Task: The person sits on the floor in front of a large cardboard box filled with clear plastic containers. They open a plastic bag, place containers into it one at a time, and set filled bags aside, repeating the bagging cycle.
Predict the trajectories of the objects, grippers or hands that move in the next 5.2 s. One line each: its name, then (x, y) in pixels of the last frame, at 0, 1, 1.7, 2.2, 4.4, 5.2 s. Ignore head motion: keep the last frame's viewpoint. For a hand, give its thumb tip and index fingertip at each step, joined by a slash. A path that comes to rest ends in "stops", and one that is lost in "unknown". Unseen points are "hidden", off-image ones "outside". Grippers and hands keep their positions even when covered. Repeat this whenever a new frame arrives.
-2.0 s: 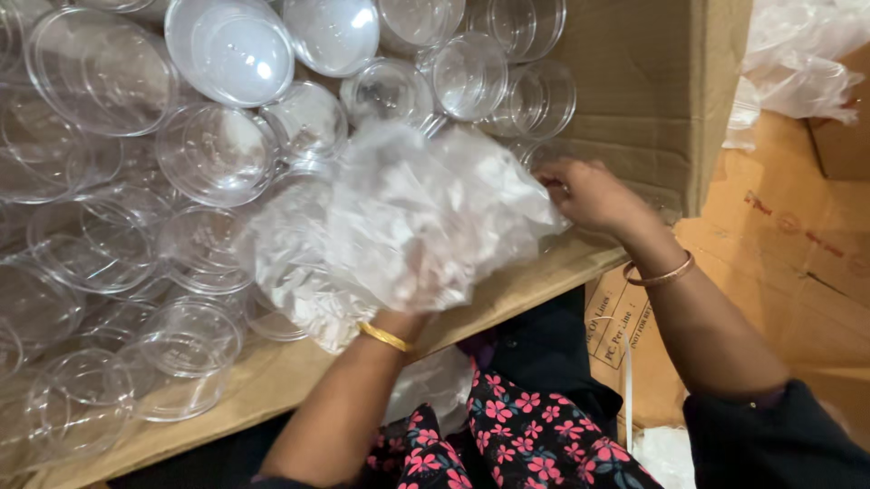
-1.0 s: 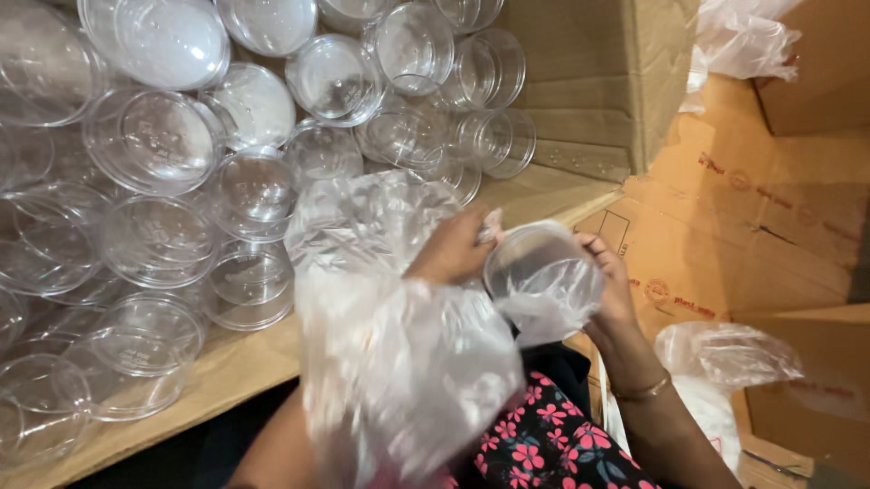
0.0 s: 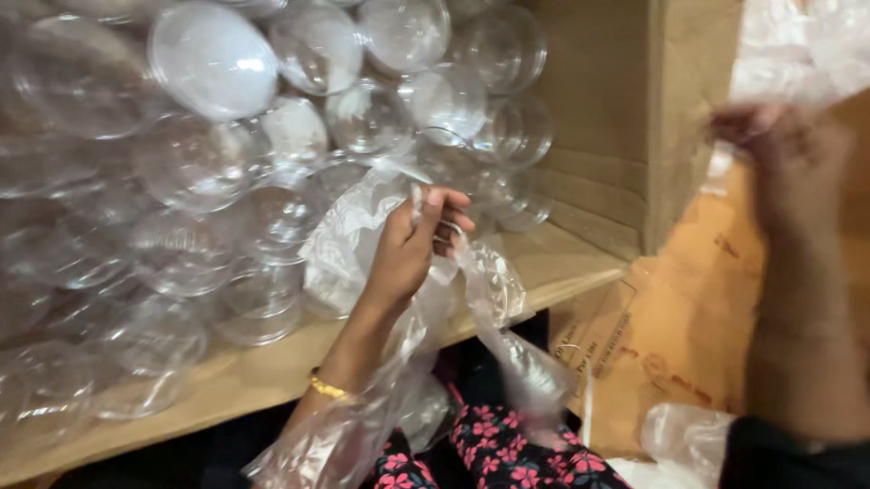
bunch of thin plastic bags: (347, 244) (312, 228) (286, 225) (311, 117) (243, 355) (224, 461)
thin clear plastic bag: (510, 333) (463, 256) (384, 252) (430, 176) hidden hidden
left hand: (432, 193)/(459, 203) (392, 219)/(399, 188) (364, 228)/(369, 234) (406, 138)/(387, 136) (284, 181)/(316, 177) (211, 332)/(272, 321)
right hand: (785, 118)/(741, 128) (461, 217)/(462, 200) (427, 217)/(424, 227) (514, 156)/(509, 154) (566, 177)/(593, 143) (302, 452)/(273, 446)

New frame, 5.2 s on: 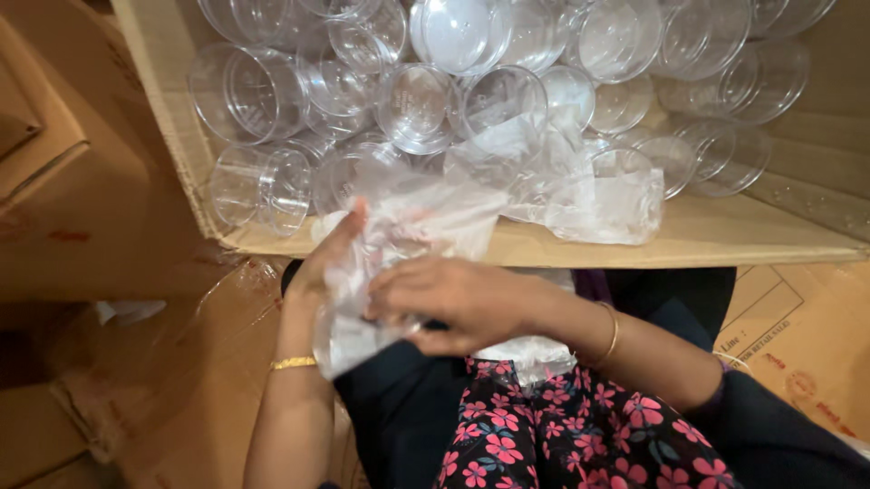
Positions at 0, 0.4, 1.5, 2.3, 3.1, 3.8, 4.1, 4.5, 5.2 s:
bunch of thin plastic bags: (347, 319) (317, 248) (335, 210) (266, 238) (263, 252) (286, 278) (305, 291) (317, 257) (355, 227)
thin clear plastic bag: (421, 224) (386, 281) (410, 243) (413, 248) (418, 239) (449, 295) (437, 311) (482, 260) (504, 249)
clear plastic container: hidden hidden hidden (410, 234) (407, 222) (412, 257) (412, 272) (435, 237) (490, 228)
left hand: (367, 206)/(412, 217) (396, 235)/(407, 223) (337, 227)/(330, 240) (344, 236)/(353, 208) (353, 231)/(348, 225) (355, 265)/(344, 250) (358, 266)/(358, 264) (382, 232)/(378, 235) (414, 236)/(413, 233)
right hand: (421, 334)/(401, 318) (417, 223)/(413, 201) (501, 190)/(479, 202) (447, 193)/(438, 180) (445, 176)/(439, 170) (455, 204)/(453, 201) (449, 212)/(445, 204) (465, 193)/(464, 200) (528, 155)/(518, 151)

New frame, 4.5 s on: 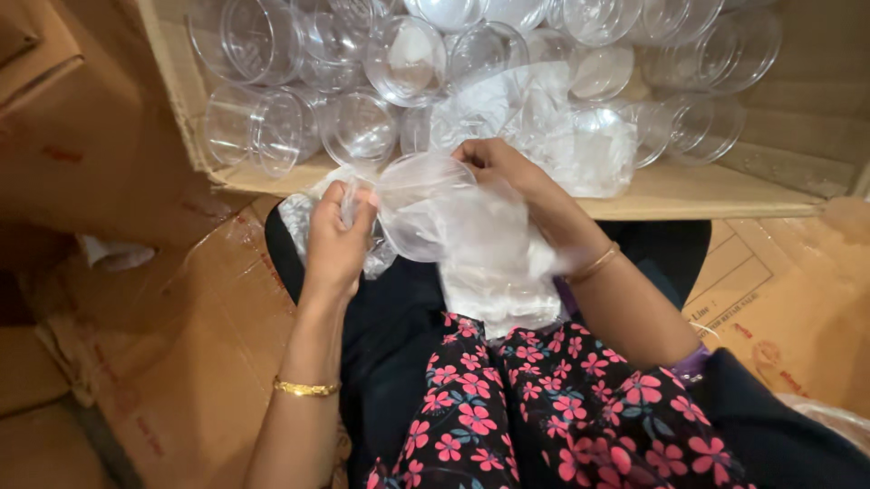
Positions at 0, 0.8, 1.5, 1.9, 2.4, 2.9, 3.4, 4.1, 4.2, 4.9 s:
bunch of thin plastic bags: (306, 217) (342, 175) (375, 117) (208, 102) (156, 172) (271, 128) (397, 140) (387, 146) (370, 136) (120, 274)
thin clear plastic bag: (469, 231) (486, 207) (486, 254) (824, 296) hidden hidden hidden hidden hidden hidden
clear plastic container: (424, 206) (474, 186) (483, 253) (836, 331) hidden hidden hidden hidden hidden hidden
thin clear plastic bag: (496, 111) (496, 111) (496, 111) (496, 111) (496, 111) (496, 111) (493, 147) (470, 196) (465, 182) (461, 223)
left hand: (371, 197)/(368, 200) (399, 188)/(398, 187) (454, 141)/(442, 153) (277, 138)/(247, 112) (286, 177)/(273, 139) (392, 98)/(382, 66) (480, 105)/(512, 142) (472, 158)/(480, 137) (450, 150)/(459, 144) (154, 186)/(135, 211)
right hand: (455, 165)/(454, 173) (513, 116)/(504, 113) (538, 155)/(505, 173) (859, 248)/(833, 248) unknown

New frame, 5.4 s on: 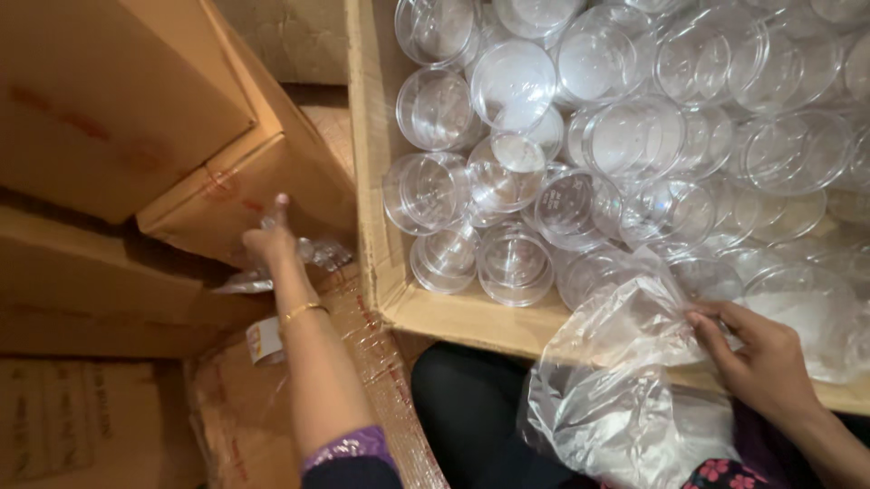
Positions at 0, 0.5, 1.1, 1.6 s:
bunch of thin plastic bags: (258, 274) (232, 214) (216, 240) (329, 309)
thin clear plastic bag: (612, 367) (623, 357) (616, 325) (595, 299)
closed brown cardboard carton: (245, 197) (218, 130) (236, 139) (236, 139)
left hand: (287, 191)/(266, 225) (253, 122)/(244, 146) (281, 201)/(281, 211) (440, 296)/(432, 276)
right hand: (695, 324)/(692, 308) (705, 343)/(705, 329) (700, 329)/(697, 319) (650, 300)/(640, 287)

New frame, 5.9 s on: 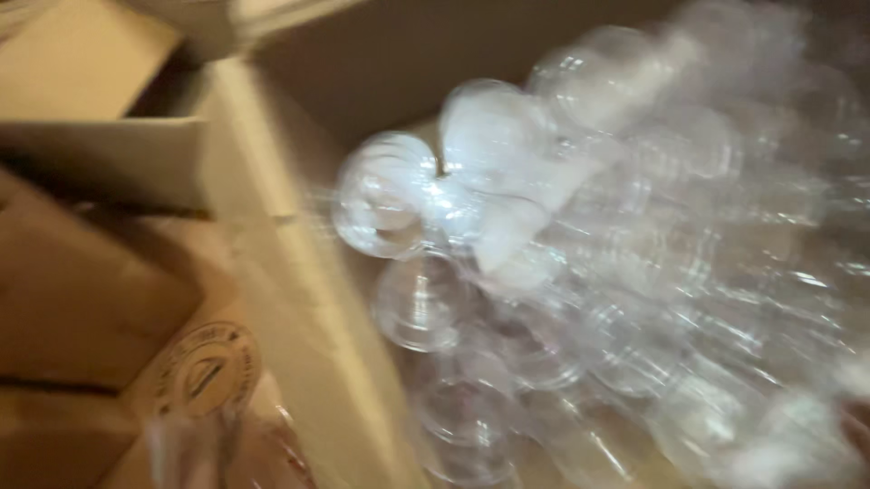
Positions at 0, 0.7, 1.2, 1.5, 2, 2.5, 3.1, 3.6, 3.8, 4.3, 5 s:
bunch of thin plastic bags: hidden hidden outside (597, 426) outside (632, 457) (666, 453) (552, 395) (584, 420) (632, 450) (631, 457)
thin clear plastic bag: hidden (684, 427) (810, 380) (842, 406) outside outside outside (755, 331) outside outside outside
clear plastic container: hidden hidden hidden hidden hidden hidden hidden (699, 281) (783, 310) (847, 415) outside
left hand: (200, 366)/(161, 361) outside/(618, 486) outside (629, 302)/(619, 281) (718, 461)/(698, 410) (684, 358)/(658, 345) (694, 337)/(672, 356) (634, 312)/(621, 304) (680, 345)/(666, 332) (762, 344)/(737, 339) (781, 396)/(762, 376)
right hand: (793, 426)/(789, 403) (620, 379)/(616, 362) (723, 314)/(705, 309) (712, 351)/(700, 347) (720, 356)/(702, 350) (714, 346)/(695, 338) outside (718, 279)/(695, 270) (843, 315)/(804, 293) outside/(834, 361) outside

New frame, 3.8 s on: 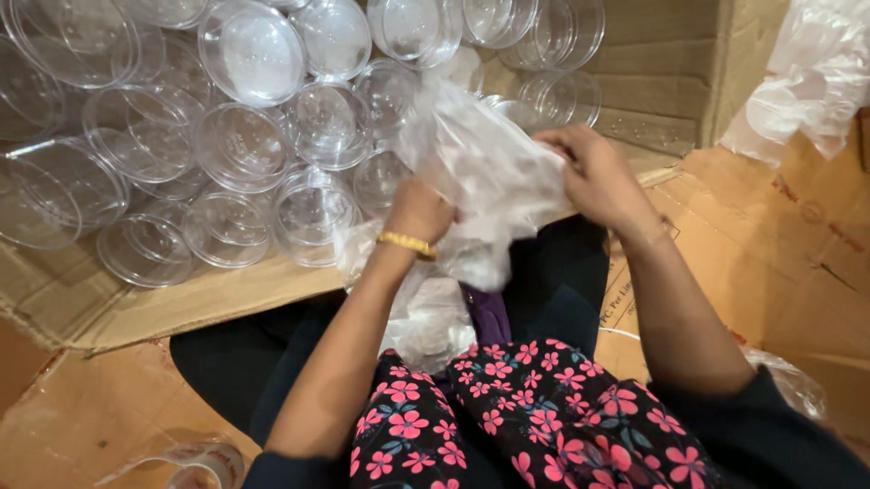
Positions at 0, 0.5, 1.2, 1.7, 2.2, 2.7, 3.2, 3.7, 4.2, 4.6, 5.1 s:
bunch of thin plastic bags: (360, 247) (373, 265) (358, 267) (348, 271) (378, 287) (406, 312) (390, 317) (335, 311) (289, 322) (272, 334) (405, 264)
thin clear plastic bag: (483, 177) (540, 258) (748, 132) (733, 152) stops
clear plastic container: (523, 156) (532, 239) (759, 118) hidden hidden hidden hidden hidden hidden hidden hidden
thin clear plastic bag: hidden hidden hidden (631, 206) (572, 230) (459, 271) (443, 272) (434, 295) (379, 221) (431, 283) (586, 306)
clear plastic container: hidden (316, 217) (316, 217) (316, 217) (316, 217) (316, 217) (316, 217) (316, 217) (357, 209) (413, 275) (607, 327)
left hand: (450, 188)/(447, 177) (491, 184)/(480, 180) (487, 224)/(482, 209) (465, 209)/(465, 211) (524, 241)/(523, 254) (451, 225)/(453, 204) (434, 231)/(438, 231) (340, 257)/(338, 272) (310, 202)/(312, 190) (340, 260)/(342, 244) (466, 178)/(477, 178)
right hand: (563, 162)/(541, 141) (566, 200)/(537, 197) (774, 122)/(770, 123) (616, 204)/(643, 181) (569, 248)/(576, 244) (481, 231)/(486, 204) (472, 211)/(466, 206) (550, 207)/(502, 234) (400, 174)/(402, 165) (416, 210)/(425, 223) (618, 262)/(603, 261)

